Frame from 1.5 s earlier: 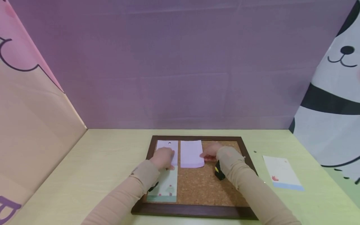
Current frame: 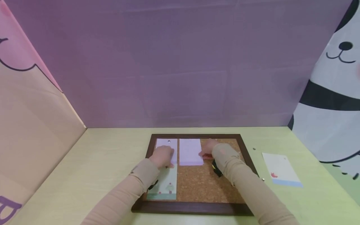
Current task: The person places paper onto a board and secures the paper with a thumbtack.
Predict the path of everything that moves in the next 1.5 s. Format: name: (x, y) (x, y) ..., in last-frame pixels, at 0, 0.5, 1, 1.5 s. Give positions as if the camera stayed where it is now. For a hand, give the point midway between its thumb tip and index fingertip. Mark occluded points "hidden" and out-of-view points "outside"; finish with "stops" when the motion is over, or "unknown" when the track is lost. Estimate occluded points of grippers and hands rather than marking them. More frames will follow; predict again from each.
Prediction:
left hand: (174, 160) (177, 161) (188, 159) unknown

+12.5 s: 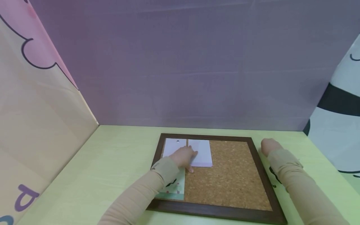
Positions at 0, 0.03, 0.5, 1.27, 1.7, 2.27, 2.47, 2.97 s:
small metal thumbtack: hidden hidden hidden (260, 147) (256, 144) (252, 143) (249, 142) (240, 137)

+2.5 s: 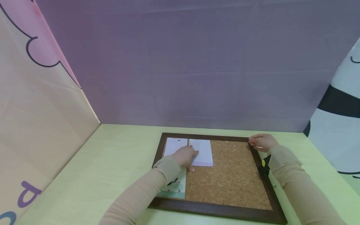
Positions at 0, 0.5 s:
small metal thumbtack: (249, 142) (240, 137)
right hand: (248, 139) (239, 135)

